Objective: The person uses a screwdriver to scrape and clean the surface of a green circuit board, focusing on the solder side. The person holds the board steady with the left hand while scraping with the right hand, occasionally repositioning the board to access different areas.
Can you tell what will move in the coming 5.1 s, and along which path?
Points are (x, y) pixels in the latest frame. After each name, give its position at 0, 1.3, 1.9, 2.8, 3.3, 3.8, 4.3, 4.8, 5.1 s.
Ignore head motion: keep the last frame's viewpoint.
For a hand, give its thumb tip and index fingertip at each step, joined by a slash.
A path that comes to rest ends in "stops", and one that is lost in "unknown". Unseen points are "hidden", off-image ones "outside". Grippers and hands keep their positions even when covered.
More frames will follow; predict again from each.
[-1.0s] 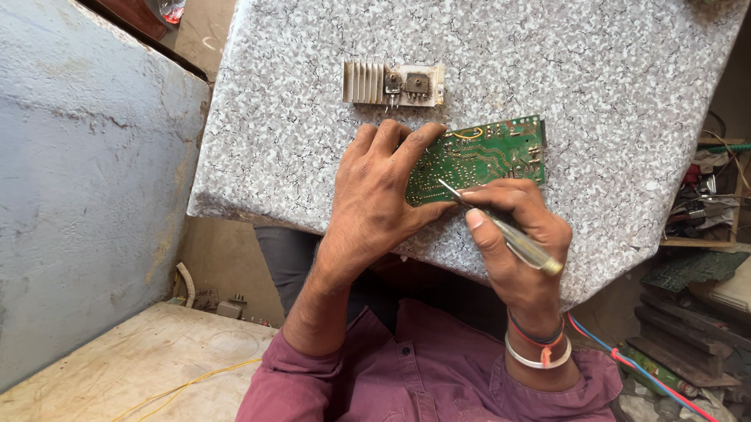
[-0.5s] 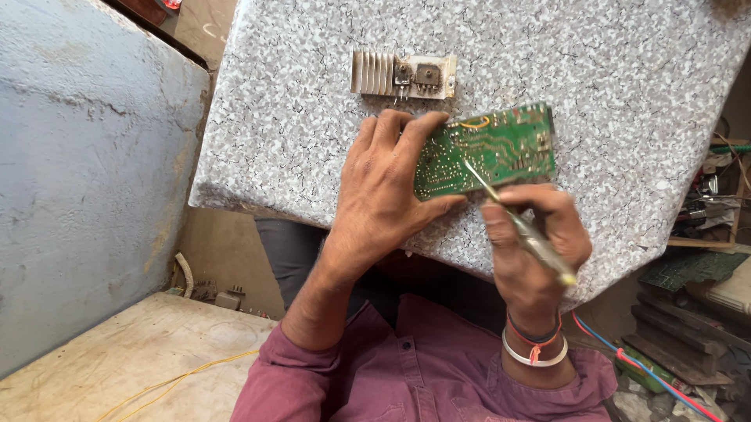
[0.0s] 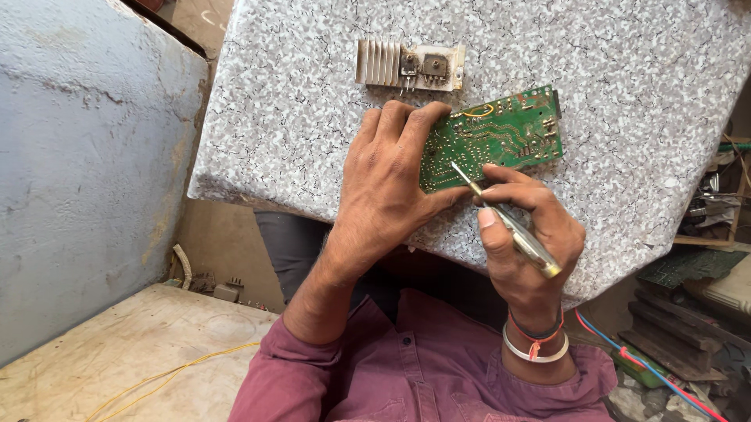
green circuit board: (481, 141) (475, 137) (449, 136) (440, 146) stops
screwdriver with clear yellowish handle: (512, 226) (513, 217) (550, 197) (549, 236) (547, 238) (542, 235) (530, 235) stops
left hand: (464, 192)/(443, 105) (455, 185)/(437, 91) (440, 178)/(429, 92) (443, 154)/(431, 94) (460, 161)/(426, 87) (456, 160)/(432, 88) stops
right hand: (484, 207)/(490, 194) (489, 202)/(497, 187) (529, 188)/(538, 163) (530, 197)/(508, 209) (524, 206)/(517, 198) (511, 204)/(497, 195) (493, 209)/(486, 195) (498, 210)/(490, 194) (501, 205)/(492, 194)

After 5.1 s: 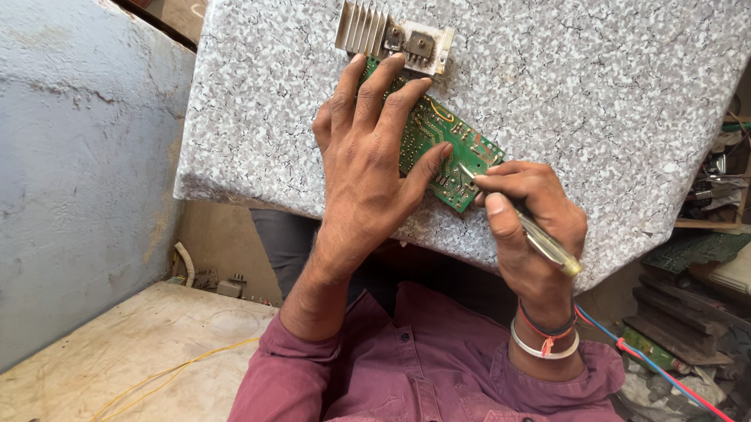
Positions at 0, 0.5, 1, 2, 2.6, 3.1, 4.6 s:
left hand: (448, 150)/(423, 81) (447, 151)/(421, 83) (450, 148)/(422, 83) (442, 136)/(416, 73) (444, 143)/(420, 82) stops
right hand: (494, 196)/(486, 184) (483, 199)/(476, 183) (493, 199)/(488, 183) (480, 208)/(471, 190) (490, 201)/(485, 188) (488, 203)/(480, 189) (492, 200)/(485, 184)

